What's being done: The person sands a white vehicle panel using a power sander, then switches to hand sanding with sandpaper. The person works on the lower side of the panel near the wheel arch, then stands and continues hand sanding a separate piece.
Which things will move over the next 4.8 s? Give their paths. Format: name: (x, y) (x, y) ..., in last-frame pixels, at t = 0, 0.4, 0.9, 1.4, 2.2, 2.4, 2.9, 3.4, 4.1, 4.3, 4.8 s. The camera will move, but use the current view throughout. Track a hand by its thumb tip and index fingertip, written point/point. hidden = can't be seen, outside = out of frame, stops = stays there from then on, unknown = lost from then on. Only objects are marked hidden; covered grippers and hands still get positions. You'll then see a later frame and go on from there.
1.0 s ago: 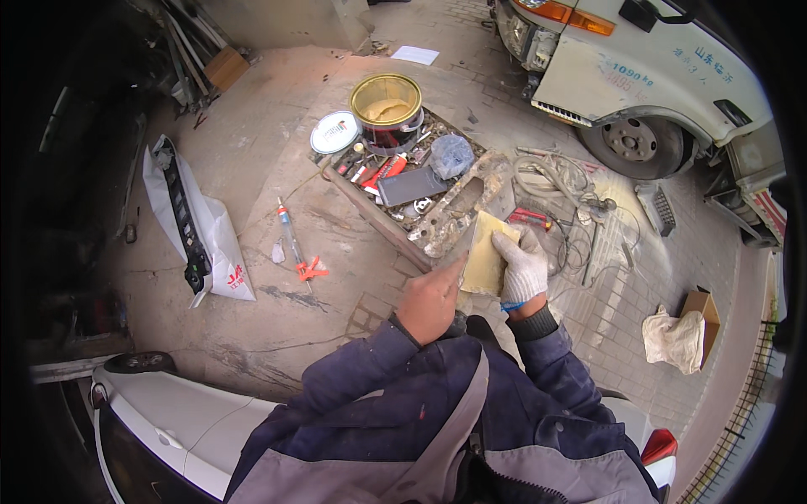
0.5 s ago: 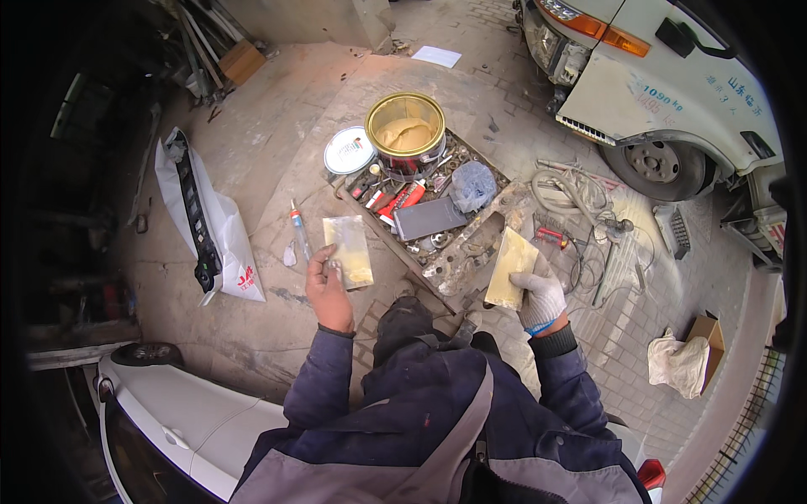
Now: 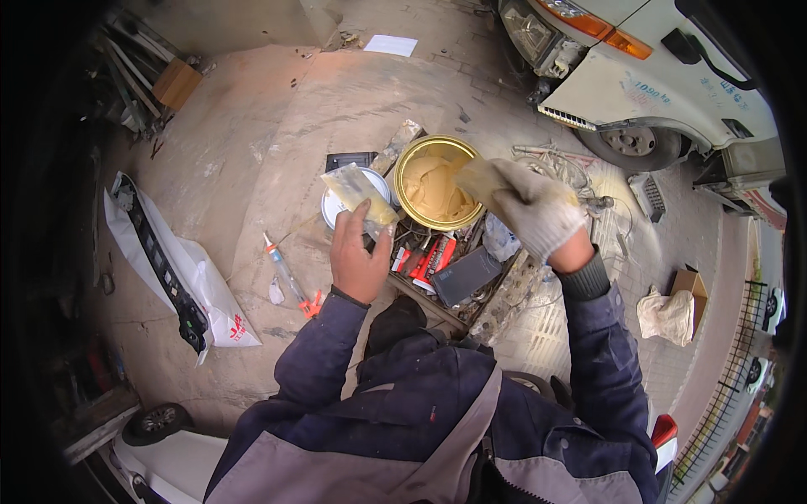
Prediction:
yellow filler-coated scraper: (482, 183) (431, 172) (429, 183) (435, 192) (480, 199) (501, 197) (466, 251) (422, 396) (347, 433) (348, 422) (347, 439)
silver metal putty scraper: (359, 198) (376, 179) (393, 168) (394, 168) (358, 177) (369, 179) (389, 276) (381, 380) (332, 423) (317, 441) (323, 429)
left hand: (388, 234)/(367, 205) (414, 227)/(379, 182) (421, 230)/(395, 181) (419, 229)/(396, 182) (362, 208)/(344, 172) (352, 215)/(332, 173) (368, 306)/(368, 268) (362, 397)/(367, 358) (318, 438)/(313, 409) (308, 460)/(300, 431) (319, 443)/(313, 423)
right hand: (503, 199)/(500, 165) (429, 190)/(425, 174) (423, 195)/(423, 190) (427, 191)/(425, 185) (491, 193)/(490, 175) (512, 191)/(508, 160) (491, 268)/(484, 233) (445, 396)/(425, 406) (374, 436)/(345, 435) (365, 424)/(341, 412) (358, 448)/(343, 433)

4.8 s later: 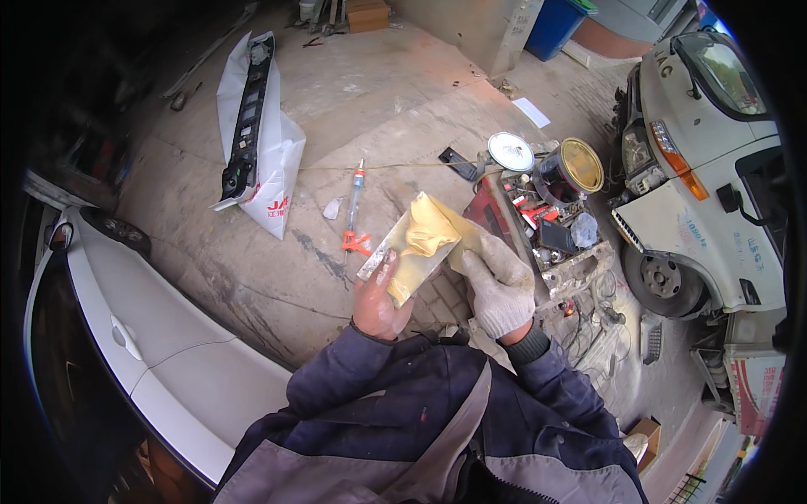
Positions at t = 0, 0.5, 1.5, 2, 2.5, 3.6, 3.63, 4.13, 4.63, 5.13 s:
yellow filler-coated scraper: (464, 242) (460, 254) (446, 275) (408, 295) (377, 314) (377, 319) (378, 320) (391, 311) (407, 307) (427, 302)
silver metal putty scraper: (411, 248) (410, 267) (421, 267) (382, 290) (348, 311) (350, 317) (350, 317) (365, 305) (382, 297) (403, 290)
red hardener tube: (545, 214) (545, 214) (545, 214) (546, 206) (547, 199) (435, 278) (433, 280) (432, 289) (444, 275) (444, 272)
left hand: (394, 258)/(399, 241) (384, 268)/(398, 255) (404, 276)/(412, 268) (371, 299)/(372, 286) (344, 330)/(345, 318) (335, 331)/(337, 319) (334, 330)/(337, 317) (348, 318)/(353, 305) (368, 304)/(371, 287) (390, 296)/(393, 283)
right hand: (465, 258)/(464, 235) (472, 253)/(461, 241) (534, 200)/(552, 208) (533, 194)/(547, 199) (552, 173)/(545, 180) (438, 275)/(430, 269) (438, 276)/(430, 269) (425, 294)/(433, 289) (442, 270)/(439, 270) (442, 261)/(435, 275)

